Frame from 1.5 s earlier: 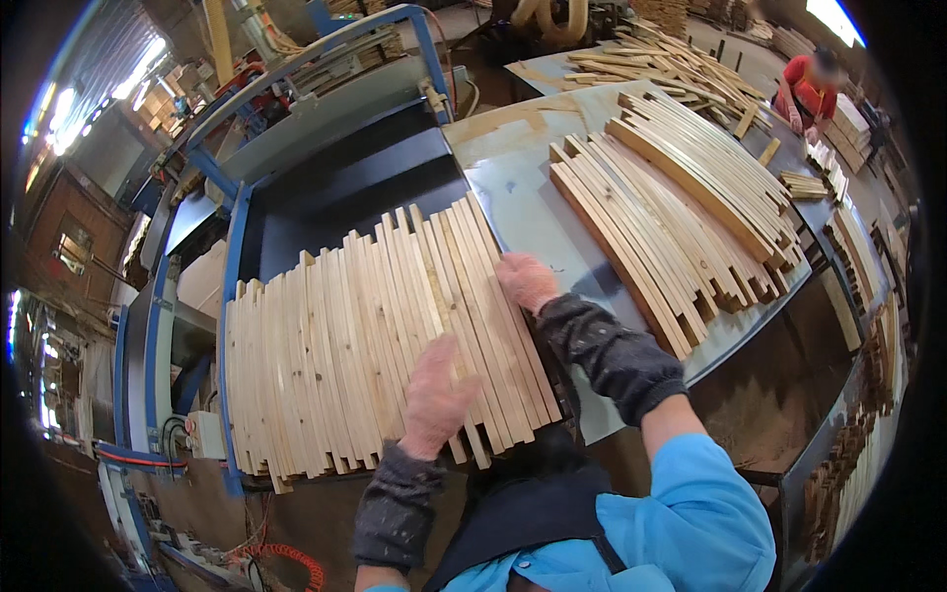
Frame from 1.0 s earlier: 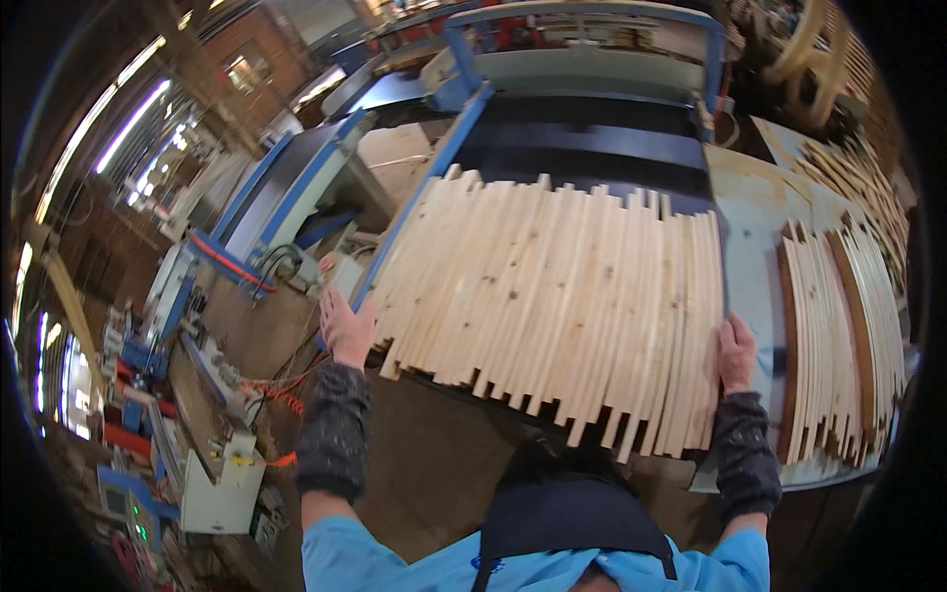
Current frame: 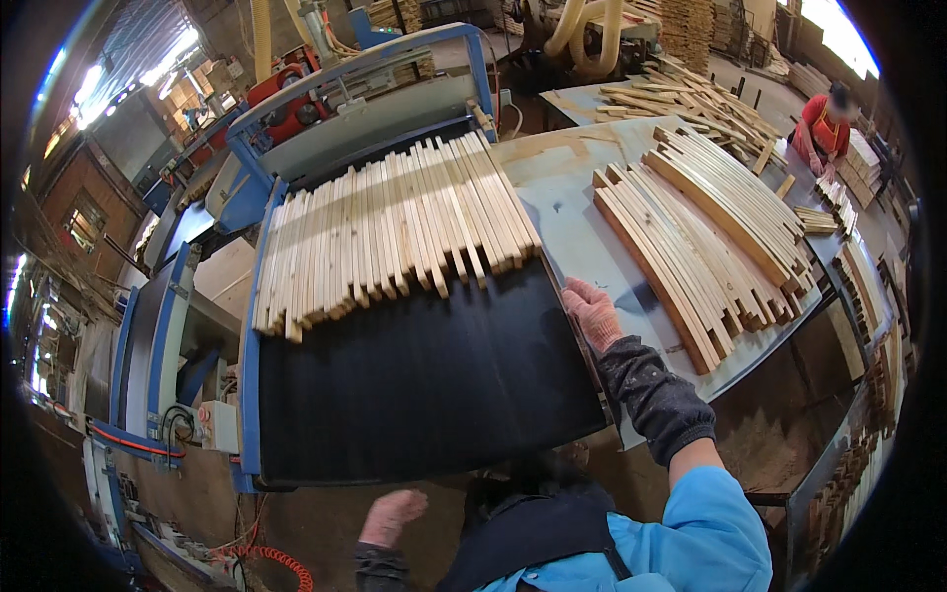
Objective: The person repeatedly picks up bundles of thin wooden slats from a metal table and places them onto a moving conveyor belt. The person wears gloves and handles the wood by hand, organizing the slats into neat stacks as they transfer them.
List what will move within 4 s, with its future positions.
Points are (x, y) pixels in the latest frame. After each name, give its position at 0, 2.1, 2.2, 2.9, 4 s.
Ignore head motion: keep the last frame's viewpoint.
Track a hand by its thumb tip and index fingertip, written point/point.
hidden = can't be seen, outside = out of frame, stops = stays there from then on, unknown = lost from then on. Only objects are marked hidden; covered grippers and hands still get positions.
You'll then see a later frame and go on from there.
bundle of long wooden slats: (732, 195) (732, 195) (732, 195) (701, 227) (706, 233)
left hand: (409, 499)/(416, 497) (653, 301)/(645, 286) (669, 291)/(657, 274) (725, 259)/(693, 241) (701, 233)/(657, 225)
right hand: (565, 294)/(566, 282) (741, 229)/(738, 210) (744, 221)/(742, 204) (733, 174)/(735, 174) (738, 203)/(734, 202)

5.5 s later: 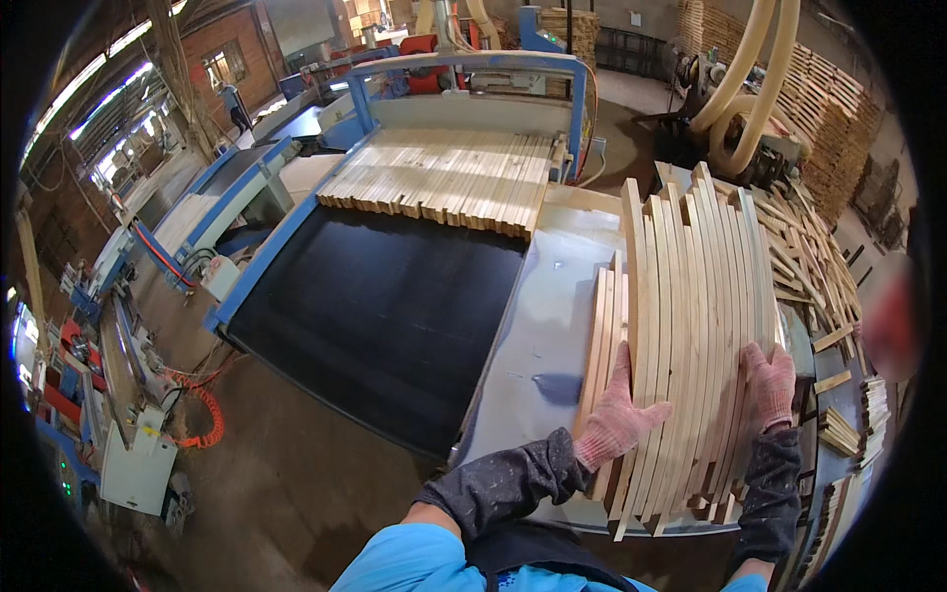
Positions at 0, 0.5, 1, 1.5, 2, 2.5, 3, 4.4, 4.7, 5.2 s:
bundle of long wooden slats: (695, 340) (515, 308) (453, 313) (458, 319) (438, 326) (410, 332) (397, 330) (397, 355) (419, 362) (387, 351)
left hand: (664, 406)/(619, 343) (458, 387)/(449, 312) (382, 395)/(381, 319) (382, 406)/(383, 325) (377, 384)/(385, 318) (367, 364)/(376, 311) (359, 363)/(367, 313) (363, 379)/(382, 328) unknown
right hand: (752, 346)/(762, 358) (597, 354)/(604, 377) (521, 382)/(543, 386) (533, 407)/(551, 406) (509, 384)/(523, 394) (479, 370)/(494, 387) (463, 365)/(484, 375) (468, 392)/(486, 401) (464, 392)/(483, 403) (457, 385)/(477, 396)

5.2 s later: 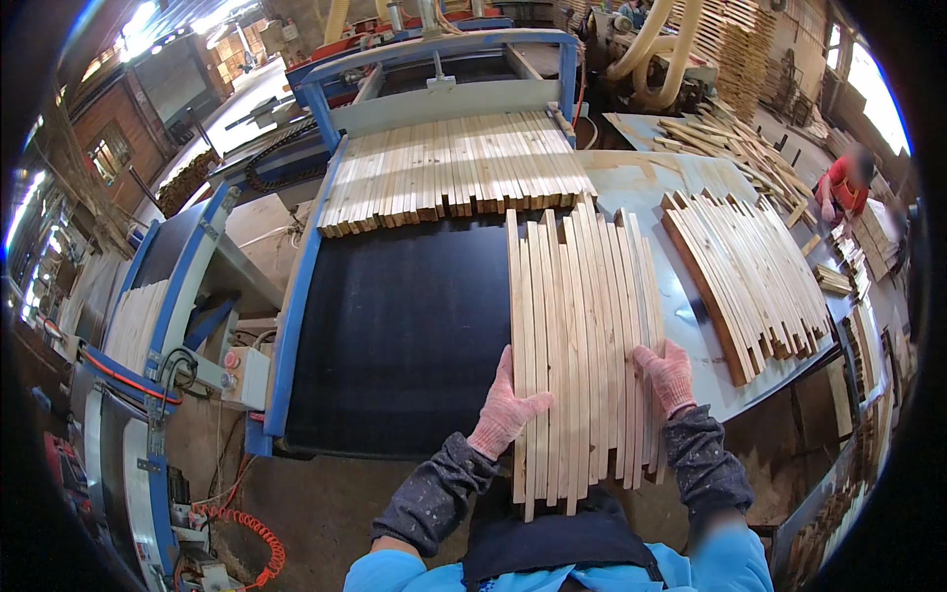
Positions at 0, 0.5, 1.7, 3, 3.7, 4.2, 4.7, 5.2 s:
bundle of long wooden slats: (586, 349) (582, 348) (490, 340) (393, 325) (393, 312) stops
wide layer of wooden slats: (747, 278) (747, 278) (747, 278) (747, 278) (747, 278) (730, 303) (722, 317) (717, 291)
left hand: (553, 397)/(520, 344) (549, 394)/(514, 344) (454, 378)/(427, 337) (475, 359)/(466, 333) (655, 331)/(648, 308) (694, 342)/(681, 308) (705, 339)/(681, 304) (702, 329)/(669, 288)
right hand: (638, 348)/(646, 350) (637, 346)/(644, 345) (534, 323)/(543, 322) (461, 342)/(457, 342) (763, 292)/(765, 291) (813, 268)/(820, 261) (803, 270)/(805, 272) (783, 269)/(787, 281)

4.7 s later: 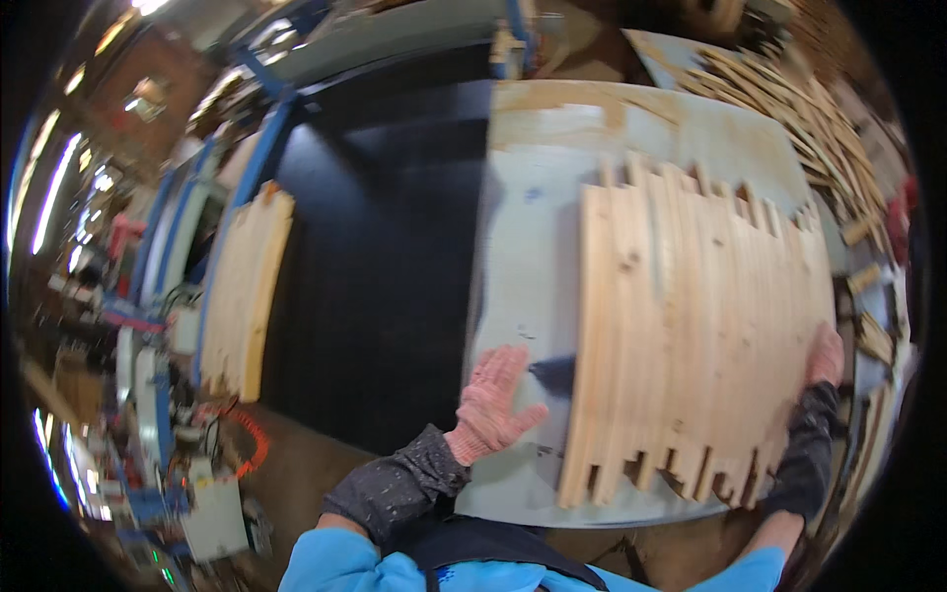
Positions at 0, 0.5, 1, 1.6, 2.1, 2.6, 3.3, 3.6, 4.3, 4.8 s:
wide layer of wooden slats: (698, 333) (688, 325) (719, 319) (750, 329) (770, 338) (780, 329) (760, 328) (722, 340) stops
small bunch of wooden slats: hidden hidden hidden (803, 303) (803, 305) (828, 312) (836, 304) (830, 298) (810, 434) (810, 434)
left hand: (543, 408)/(523, 349) (543, 394)/(509, 321) (554, 399)/(504, 341) (763, 367)/(747, 299) (782, 364)/(769, 313) (784, 363)/(778, 313) (800, 358)/(786, 311) (718, 355)/(705, 299) (307, 375)/(244, 357) outside/(433, 553)
right hand: (826, 328)/(830, 328) (785, 325)/(789, 340) (782, 313)/(785, 317) (786, 316)/(809, 273) (796, 310)/(805, 272) (823, 305)/(830, 270) (819, 288)/(821, 270) (819, 305)/(830, 267) (792, 290)/(794, 275) (776, 410)/(781, 389)

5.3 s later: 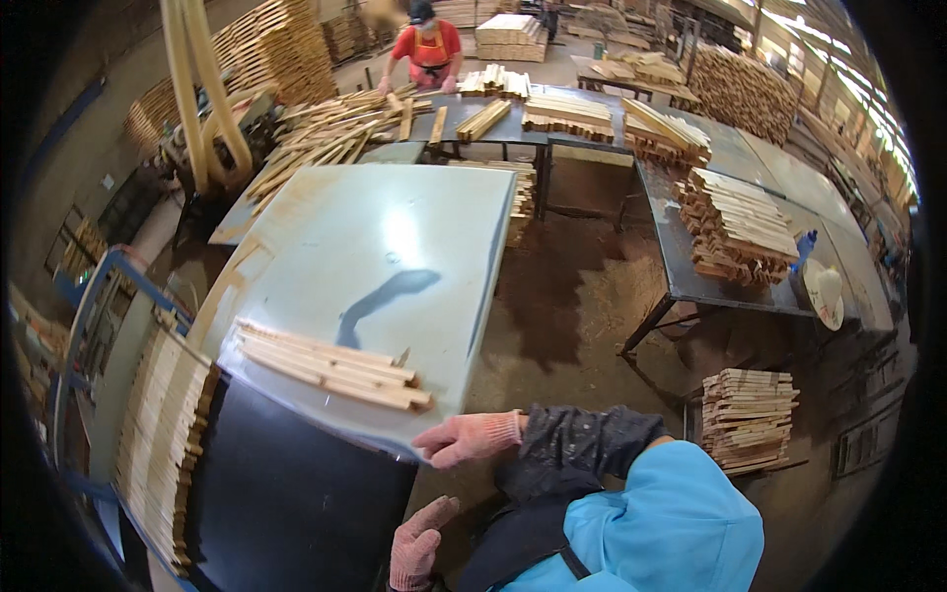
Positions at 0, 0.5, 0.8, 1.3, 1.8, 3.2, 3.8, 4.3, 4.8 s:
small bunch of wooden slats: (660, 126) (660, 126) (660, 126) (660, 126) (660, 122) (755, 197) (753, 216) hidden hidden
left hand: (435, 530)/(446, 502) (553, 348)/(553, 343) (556, 289)/(556, 295) (580, 198)/(577, 203) (606, 169)/(602, 180) (662, 167)/(661, 179) (668, 183)/(663, 195) (619, 160)/(617, 171) (573, 143)/(569, 156)
right hand: (437, 461)/(416, 444) (588, 332)/(575, 329) (604, 296)/(594, 300) (610, 209)/(609, 215) (650, 137)/(663, 125) (751, 210)/(770, 202) (762, 239)/(775, 222) (689, 130)/(693, 125) (579, 107)/(582, 107)

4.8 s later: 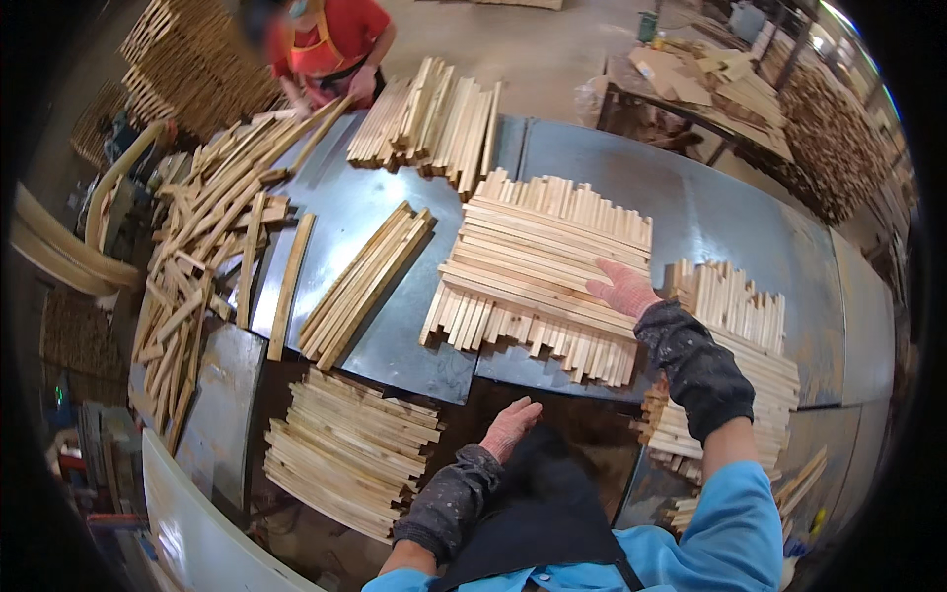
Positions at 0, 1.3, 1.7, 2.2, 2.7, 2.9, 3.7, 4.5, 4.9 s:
bundle of pale wooden slats: (545, 263) (461, 371) (315, 545) outside outside outside stops
left hand: (539, 407)/(532, 401) (486, 410)/(471, 400) (336, 584)/(319, 568) outside outside outside outside outside outside
right hand: (593, 285)/(606, 261) (474, 328)/(489, 313) (299, 515)/(308, 488) outside/(286, 571) (235, 582)/(232, 558) (230, 584)/(226, 559) stops

